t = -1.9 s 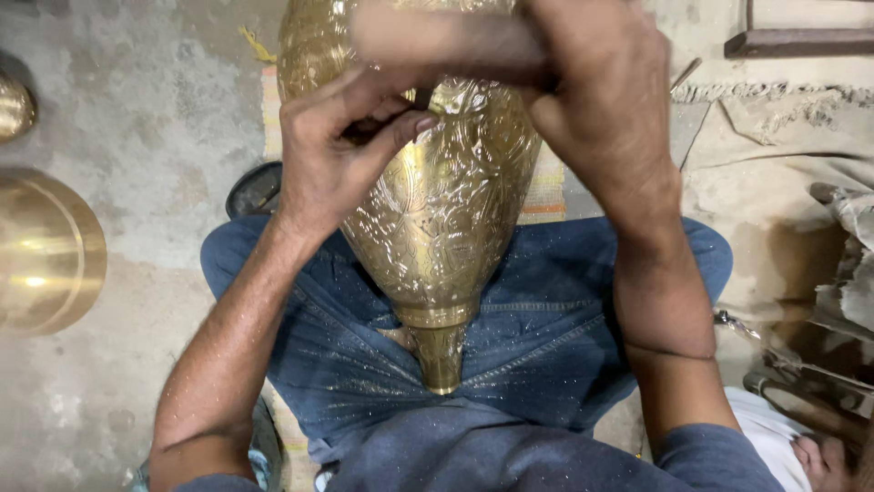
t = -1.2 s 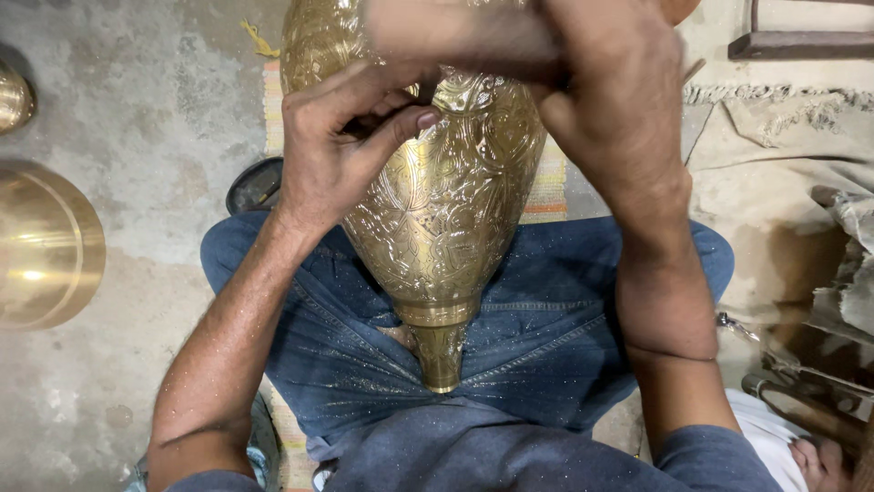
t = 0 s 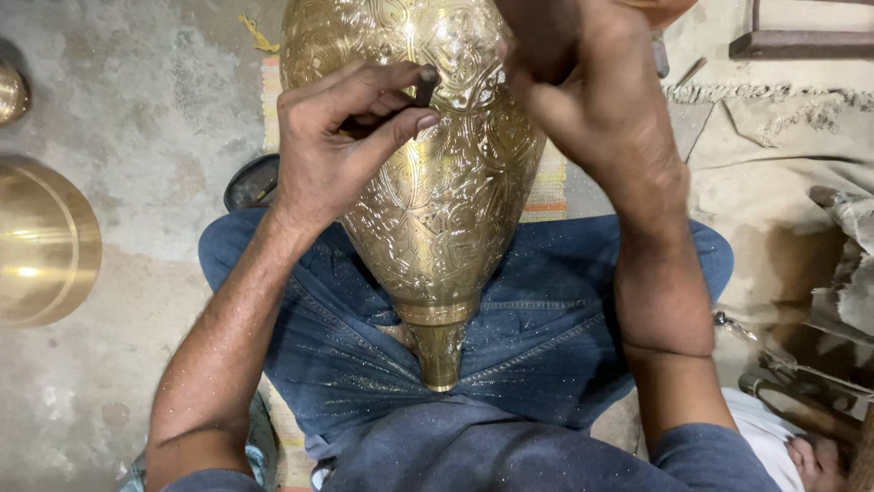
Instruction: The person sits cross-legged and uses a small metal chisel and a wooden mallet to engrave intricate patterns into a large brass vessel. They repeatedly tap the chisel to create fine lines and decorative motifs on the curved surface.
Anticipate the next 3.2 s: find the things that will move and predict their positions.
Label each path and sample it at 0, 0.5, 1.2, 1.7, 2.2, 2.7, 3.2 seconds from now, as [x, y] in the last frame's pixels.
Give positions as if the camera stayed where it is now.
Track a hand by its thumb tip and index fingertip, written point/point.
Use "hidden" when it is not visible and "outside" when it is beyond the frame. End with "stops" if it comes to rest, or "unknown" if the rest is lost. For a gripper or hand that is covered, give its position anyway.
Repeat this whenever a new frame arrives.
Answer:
wooden mallet stick: [549, 34] [513, 44] [557, 29] [535, 37] [526, 36] [512, 54] [516, 80]
left hand: [425, 123]/[412, 93] [423, 119]/[412, 86] [422, 122]/[417, 85] [425, 125]/[423, 87] [421, 128]/[418, 91] [410, 130]/[410, 105] [388, 126]/[385, 104]
right hand: [526, 62]/[532, 22] [529, 61]/[532, 25] [521, 48]/[544, 13] [526, 64]/[537, 39] [524, 53]/outside [544, 77]/[537, 40] [518, 70]/[518, 31]

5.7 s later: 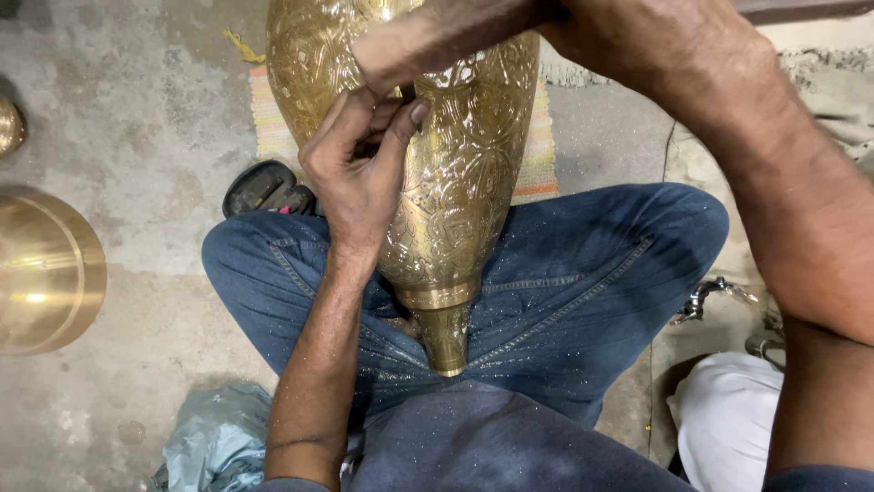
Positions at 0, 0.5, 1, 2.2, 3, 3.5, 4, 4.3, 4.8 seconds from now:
wooden mallet stick: hidden hidden [546, 8] [516, 26] [546, 18] [544, 20] [543, 22] [542, 23] [575, 17]

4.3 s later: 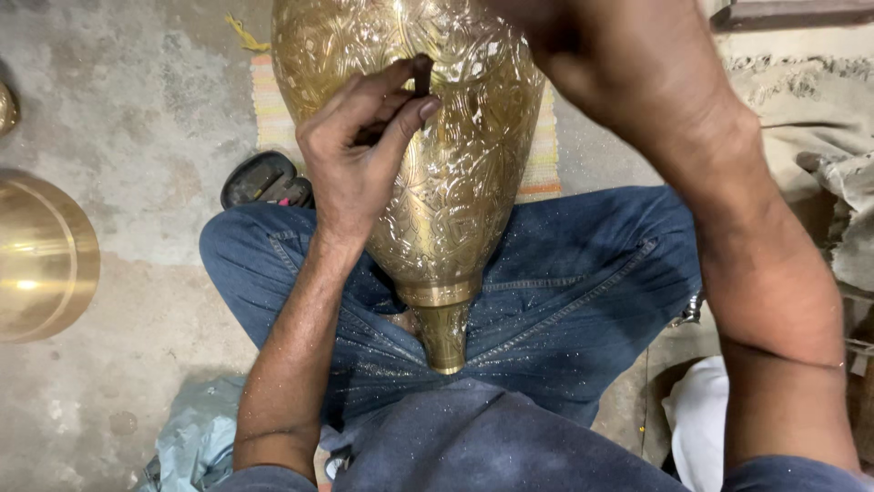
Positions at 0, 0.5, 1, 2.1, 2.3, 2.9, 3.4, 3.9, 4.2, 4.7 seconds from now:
wooden mallet stick: [553, 19] [588, 14] [580, 18] [529, 33] [591, 22] [559, 30] [538, 30] [539, 26] [527, 51] [627, 12]
left hand: [429, 107]/[413, 75] [428, 108]/[413, 73] [428, 114]/[413, 77] [426, 114]/[412, 90] [424, 107]/[405, 67] [424, 109]/[409, 78] [425, 109]/[413, 81] [424, 108]/[414, 84] [423, 113]/[413, 93] [422, 110]/[405, 69]
right hand: [550, 17]/[561, 25] [557, 18]/[560, 31] [549, 30]/[574, 24] [563, 18]/[580, 4] [549, 30]/[581, 43] [534, 29]/[555, 26] [567, 32]/[564, 20] [549, 50]/[555, 21] [552, 59]/[568, 25] [576, 13]/[596, 19]

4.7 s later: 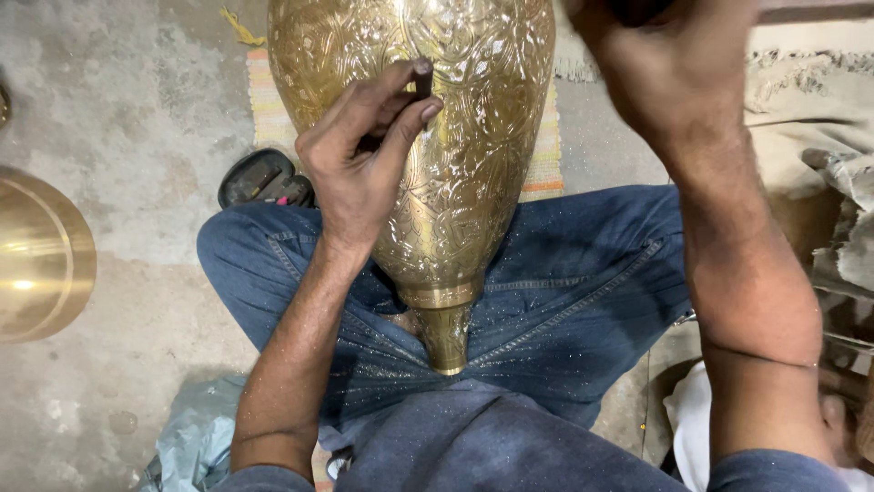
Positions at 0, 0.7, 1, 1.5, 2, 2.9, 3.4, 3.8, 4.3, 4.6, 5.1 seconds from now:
small metal chisel: [423, 83] [428, 80] [255, 163] [348, 290] [342, 291] [382, 90] [439, 83] stops
wooden mallet stick: [635, 8] [576, 154] [559, 195] [430, 330] [423, 326] [555, 168] [559, 29] [577, 43] [582, 52] [616, 47] [611, 48]
large engraved brass vase: [419, 137] [419, 137] [419, 137] [419, 115] [414, 120] [419, 132] stops
left hand: [423, 109]/[406, 67] [430, 108]/[417, 83] [286, 160]/[257, 143] [363, 280]/[345, 260] [362, 290]/[342, 268] [398, 100]/[365, 72] [440, 101]/[427, 64] [444, 113]/[447, 67] [437, 107]/[439, 67] [439, 104]/[439, 56] [438, 106]/[442, 61]

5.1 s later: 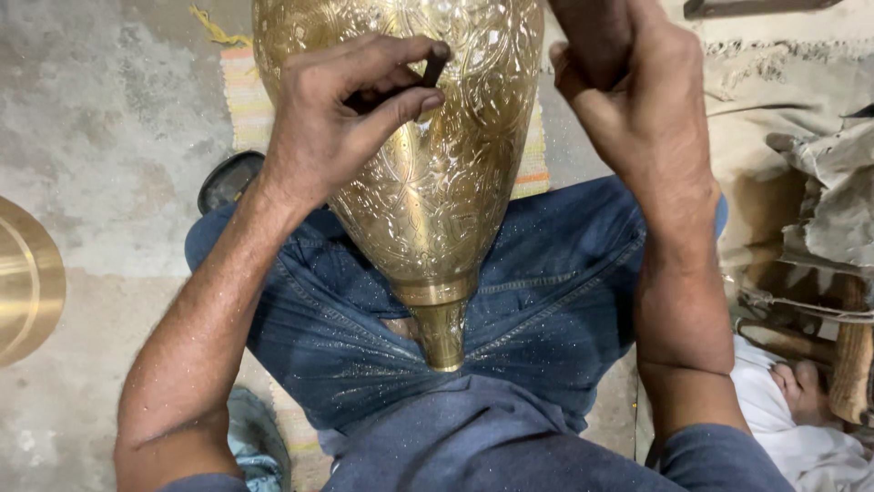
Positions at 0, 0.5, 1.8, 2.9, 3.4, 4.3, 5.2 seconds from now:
small metal chisel: [433, 71] [428, 71] [434, 82] [425, 81] [425, 89] [429, 84] [429, 78]
wooden mallet stick: [598, 38] [604, 37] [557, 62] outside [577, 17] [553, 25] [588, 21]
left hand: [429, 100]/[432, 55] [428, 102]/[428, 57] [433, 105]/[439, 57] [424, 111]/[421, 68] [420, 119]/[419, 72] [425, 115]/[422, 78] [427, 108]/[421, 69]
right hand: [584, 71]/[592, 15] [581, 54]/[599, 7] [582, 79]/[597, 49] outside [531, 44]/outside [544, 43]/[564, 2] [544, 49]/[556, 15]

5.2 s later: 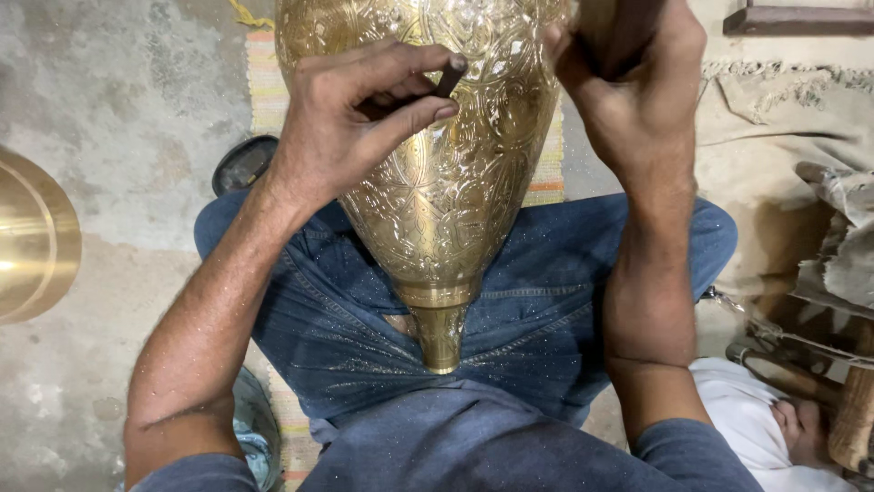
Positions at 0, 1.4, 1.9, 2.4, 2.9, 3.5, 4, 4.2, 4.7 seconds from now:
wooden mallet stick: [617, 34] [554, 50] [648, 34] [579, 34] [551, 57] [604, 41] [585, 45] [608, 35] [623, 34]
right hand: [569, 59]/[585, 26] [575, 69]/outside [587, 37]/[621, 20] [573, 59]/[588, 16] [572, 64]/[588, 34] [557, 56]/[589, 11] [559, 66]/[586, 30] [558, 57]/[587, 24] [564, 59]/[575, 14]

